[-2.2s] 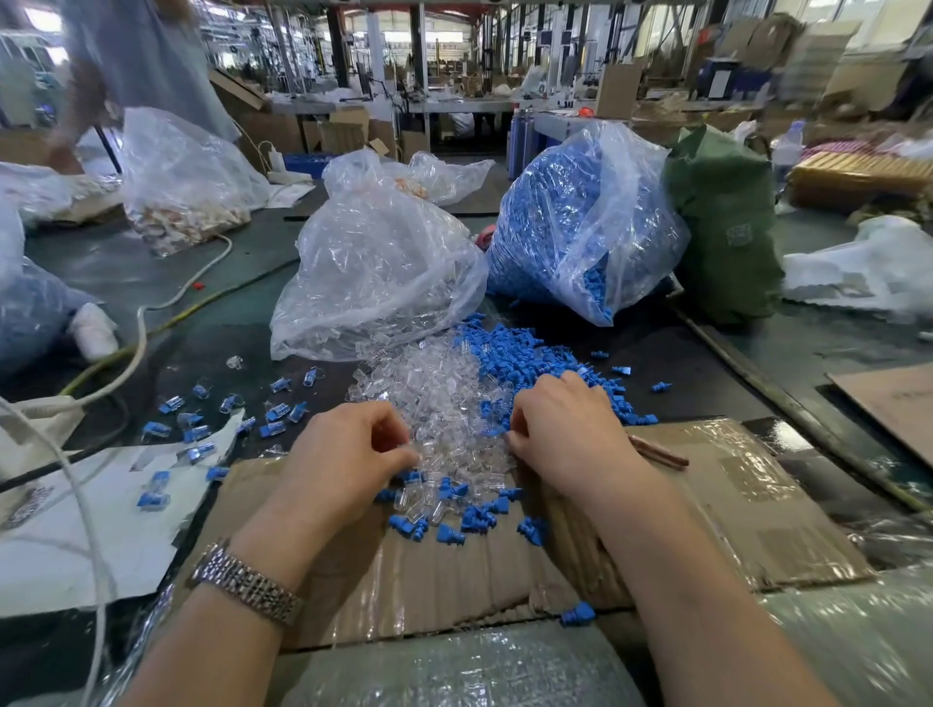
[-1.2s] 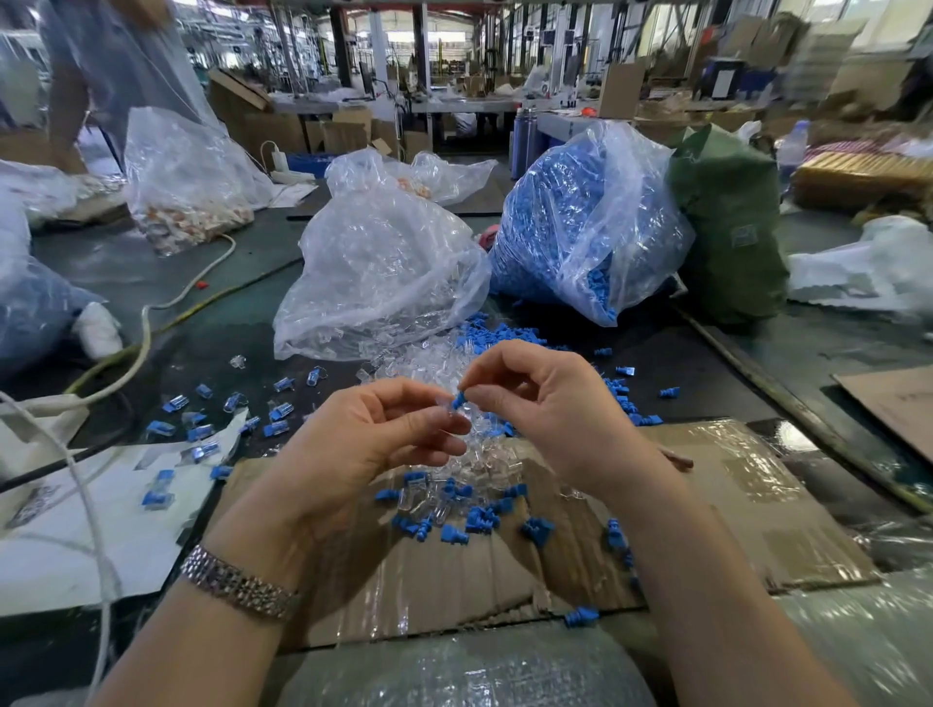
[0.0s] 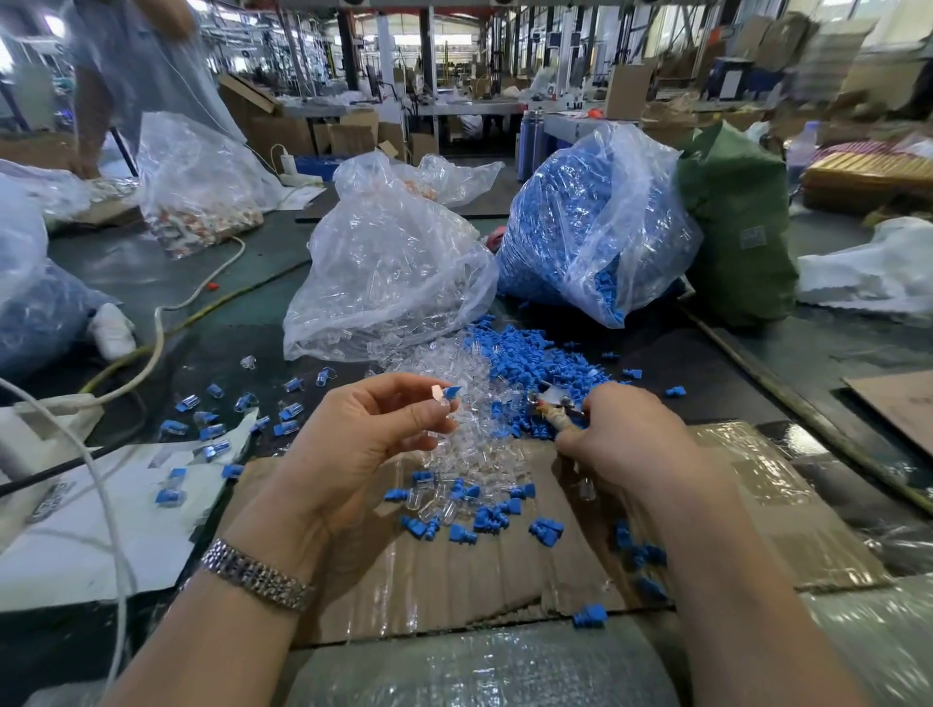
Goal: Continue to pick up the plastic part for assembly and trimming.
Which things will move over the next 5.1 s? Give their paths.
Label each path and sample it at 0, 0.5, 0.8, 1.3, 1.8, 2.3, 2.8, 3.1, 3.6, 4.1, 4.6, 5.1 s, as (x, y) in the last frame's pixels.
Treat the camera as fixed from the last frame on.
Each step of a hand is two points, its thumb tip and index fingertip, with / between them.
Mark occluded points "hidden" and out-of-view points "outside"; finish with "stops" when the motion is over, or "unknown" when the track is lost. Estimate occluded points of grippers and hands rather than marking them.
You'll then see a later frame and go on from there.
metal cutting pliers with red handles: (566, 417) (507, 417) (503, 421) (492, 415) (569, 379) (562, 415) (632, 448) stops
small blue plastic part: (452, 392) (442, 374) (454, 380) (449, 376) hidden hidden hidden hidden hidden hidden hidden hidden
left hand: (443, 410)/(451, 392) (435, 397)/(441, 373) (449, 403)/(453, 381) (449, 394)/(450, 374) (298, 400)/(315, 400) (417, 444)/(421, 419) (427, 449)/(425, 434) (410, 425)/(418, 421) (442, 414)/(450, 402) (452, 416)/(457, 396) (451, 422)/(443, 390) (449, 419)/(450, 395)
right hand: (559, 434)/(591, 443) (485, 436)/(493, 465) (476, 436)/(491, 469) (456, 415)/(485, 475) (537, 382)/(583, 418) (541, 430)/(590, 407) (511, 424)/(516, 413) (524, 418)/(520, 418) (457, 410)/(448, 394) (460, 401)/(446, 385) (461, 399)/(446, 378) (476, 400)/(454, 385)

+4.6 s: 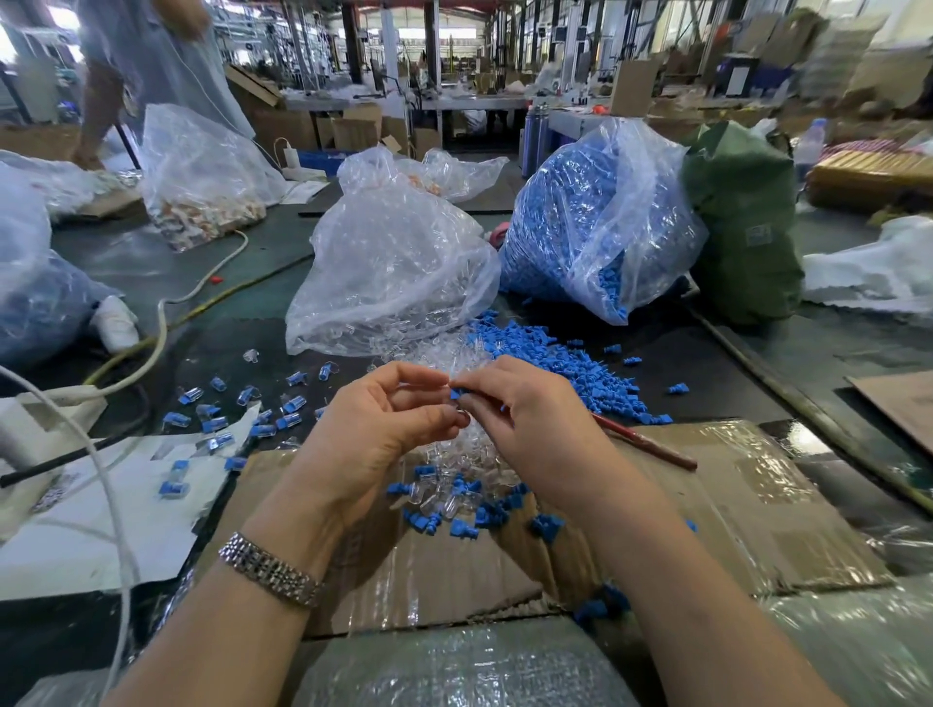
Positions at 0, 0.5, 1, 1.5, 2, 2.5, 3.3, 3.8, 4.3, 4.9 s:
metal cutting pliers with red handles: (630, 434) (630, 434) (630, 434) (630, 434) (630, 434) (586, 425) (510, 409) (490, 409) (568, 368) (572, 407)
small blue plastic part: (455, 394) (465, 390) (459, 386) (485, 352) (462, 381) (461, 387) (432, 357) (443, 370) hidden hidden
small clear plastic housing: (452, 404) (460, 403) (458, 399) (457, 391) (450, 386) (449, 390) (422, 364) (434, 374) hidden hidden
left hand: (454, 418)/(447, 386) (453, 415)/(453, 390) (449, 411)/(456, 388) (448, 406)/(460, 383) (446, 395)/(466, 381) (445, 406)/(456, 387) (424, 380)/(433, 357) (445, 386)/(447, 363) (312, 390)/(322, 375) (375, 409)/(378, 403)
right hand: (464, 395)/(450, 374) (479, 396)/(457, 380) (468, 390)/(449, 358) (489, 359)/(490, 357) (472, 383)/(470, 381) (507, 375)/(529, 352) (488, 435)/(494, 465) (460, 422)/(480, 472) (538, 377)/(577, 413) (554, 426)/(600, 418)

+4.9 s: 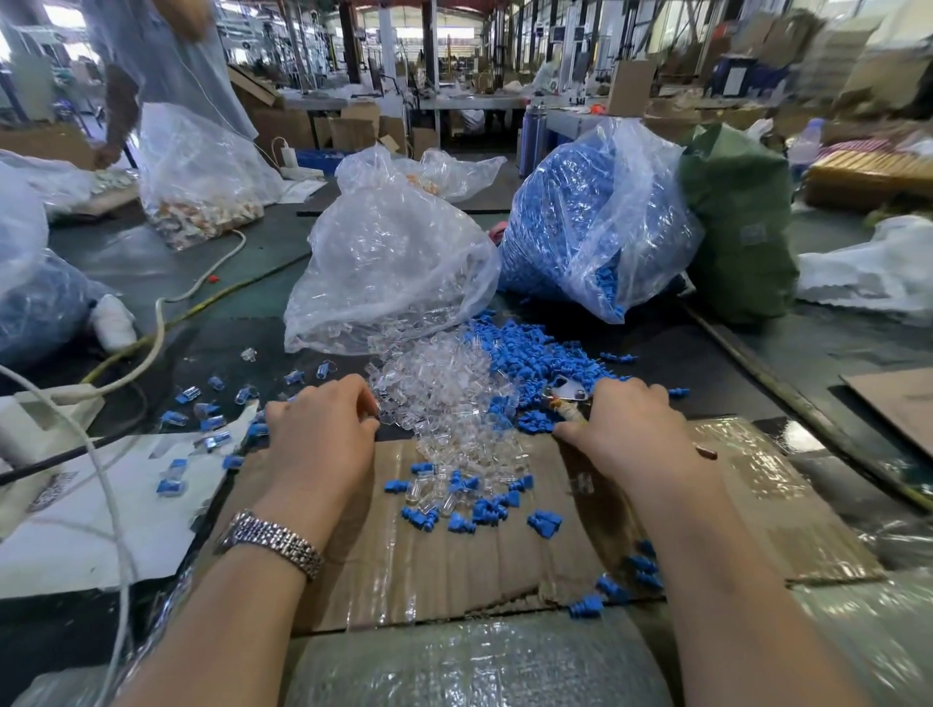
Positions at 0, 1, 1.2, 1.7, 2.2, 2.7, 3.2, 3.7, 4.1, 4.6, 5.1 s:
metal cutting pliers with red handles: (569, 404) (665, 447) (665, 447) (665, 447) (573, 392) (575, 363) (496, 412) (480, 395) (583, 381) (567, 389) (663, 436)
small blue plastic part: hidden (476, 381) (465, 386) (466, 401) (460, 393) (429, 362) (451, 371) (439, 369) hidden hidden hidden
small clear plastic housing: hidden (445, 388) (450, 391) (458, 395) (447, 393) (424, 371) (442, 377) (431, 373) hidden hidden hidden
left hand: (373, 407)/(376, 401) (438, 396)/(456, 391) (445, 399)/(461, 395) (459, 423)/(466, 403) (448, 413)/(458, 400) (422, 383)/(428, 366) (445, 394)/(450, 371) (439, 382)/(442, 364) (314, 403)/(322, 391) (424, 424)/(419, 414) (435, 431)/(423, 411)
right hand: (551, 423)/(597, 415) (480, 374)/(478, 378) (478, 388)/(462, 376) (475, 401)/(465, 388) (558, 403)/(594, 373) (564, 380)/(593, 411) (471, 433)/(486, 464) (454, 403)/(470, 464) (571, 398)/(610, 410) (547, 410)/(570, 374) (538, 404)/(538, 406)

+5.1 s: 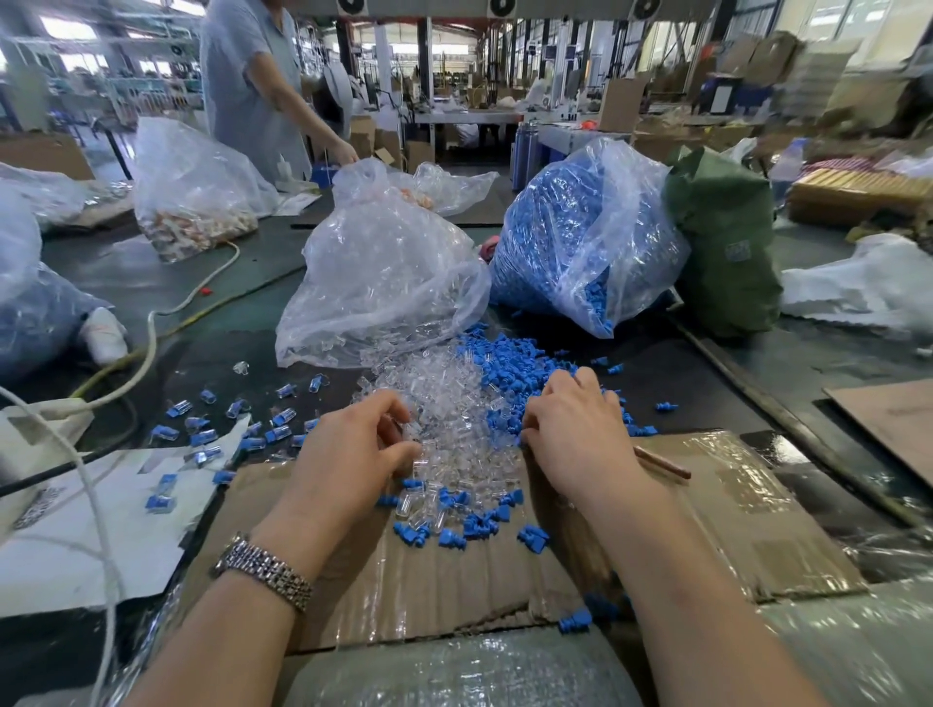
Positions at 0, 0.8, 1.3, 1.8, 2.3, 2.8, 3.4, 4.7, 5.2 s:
metal cutting pliers with red handles: (653, 459) (653, 459) (653, 459) (653, 459) (653, 459) (557, 420) (483, 424) (557, 418) (641, 450)
small blue plastic part: hidden hidden (451, 400) (452, 406) (454, 408) (438, 388) (436, 385) (343, 376) (343, 376)
small clear plastic housing: hidden hidden (442, 407) (443, 406) (445, 407) (426, 391) (426, 390) (335, 377) (335, 377)
left hand: (426, 446)/(413, 427) (440, 425)/(427, 424) (437, 422)/(438, 404) (443, 424)/(453, 408) (453, 417)/(455, 405) (430, 410)/(435, 395) (431, 407)/(436, 383) (409, 431)/(413, 414) (406, 427)/(412, 422)
right hand: (528, 419)/(529, 421) (489, 392)/(492, 403) (461, 400)/(462, 399) (460, 404)/(459, 409) (458, 410)/(459, 408) (558, 447)/(592, 451) (466, 450)/(472, 475) (543, 433)/(584, 417) (520, 423)/(506, 420)

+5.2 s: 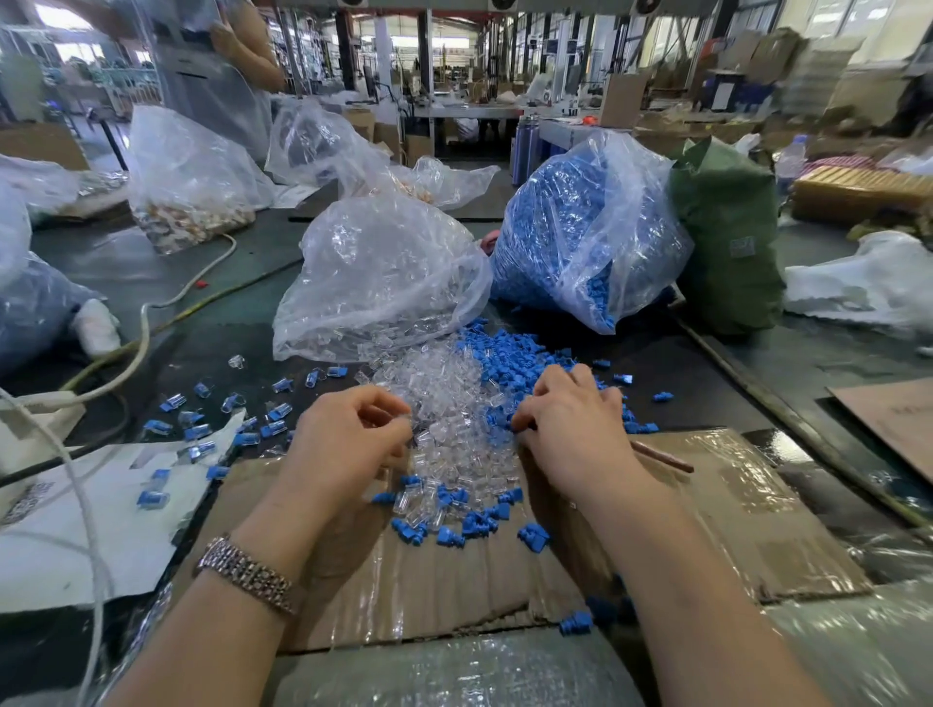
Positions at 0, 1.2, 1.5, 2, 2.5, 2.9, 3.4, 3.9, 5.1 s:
metal cutting pliers with red handles: (653, 453) (653, 453) (653, 453) (653, 453) (653, 453) (653, 453) (552, 391) (475, 416) (566, 408)
small blue plastic part: hidden (455, 385) (447, 392) (449, 395) (448, 406) (447, 396) (424, 377) (431, 376) hidden
small clear plastic housing: hidden (433, 395) (432, 389) (442, 400) (441, 404) (435, 397) (412, 380) (422, 382) hidden
left hand: (404, 422)/(410, 417) (421, 393)/(438, 386) (428, 388)/(441, 388) (435, 407)/(450, 392) (439, 415)/(451, 392) (432, 408)/(445, 385) (415, 398)/(424, 378) (424, 392)/(430, 369) (386, 412)/(386, 408)
right hand: (520, 419)/(506, 416) (470, 390)/(460, 379) (462, 393)/(455, 385) (460, 394)/(458, 393) (457, 403)/(455, 405) (497, 379)/(515, 355) (555, 403)/(580, 429) (460, 448)/(482, 473) (553, 424)/(588, 420)

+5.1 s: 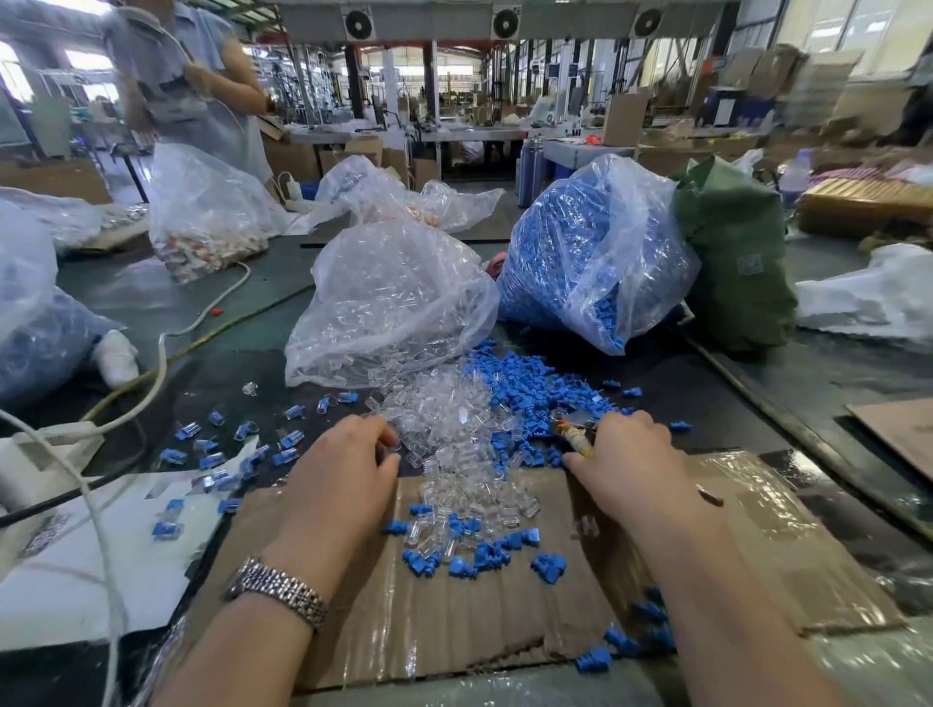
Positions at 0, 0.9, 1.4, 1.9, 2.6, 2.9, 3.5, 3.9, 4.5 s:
metal cutting pliers with red handles: (577, 436) (669, 483) (669, 483) (669, 483) (669, 483) (571, 439) (493, 442) (488, 455) (558, 387)
small blue plastic part: hidden hidden (481, 430) (461, 435) (464, 432) (452, 421) (430, 395) (446, 410) hidden
small clear plastic housing: hidden hidden (459, 430) (456, 440) (454, 435) (441, 424) (421, 402) (439, 414) hidden
left hand: (397, 439)/(397, 435) (426, 452)/(434, 431) (445, 433)/(461, 430) (458, 440)/(474, 434) (452, 448)/(464, 432) (440, 443)/(451, 428) (426, 421)/(431, 398) (441, 433)/(448, 412) (285, 414)/(290, 397)
right hand: (565, 448)/(601, 444) (527, 421)/(539, 426) (485, 418)/(481, 417) (469, 436)/(467, 430) (478, 420)/(478, 405) (559, 468)/(612, 465) (478, 479)/(487, 503) (467, 475)/(478, 508) (524, 394)/(544, 439)

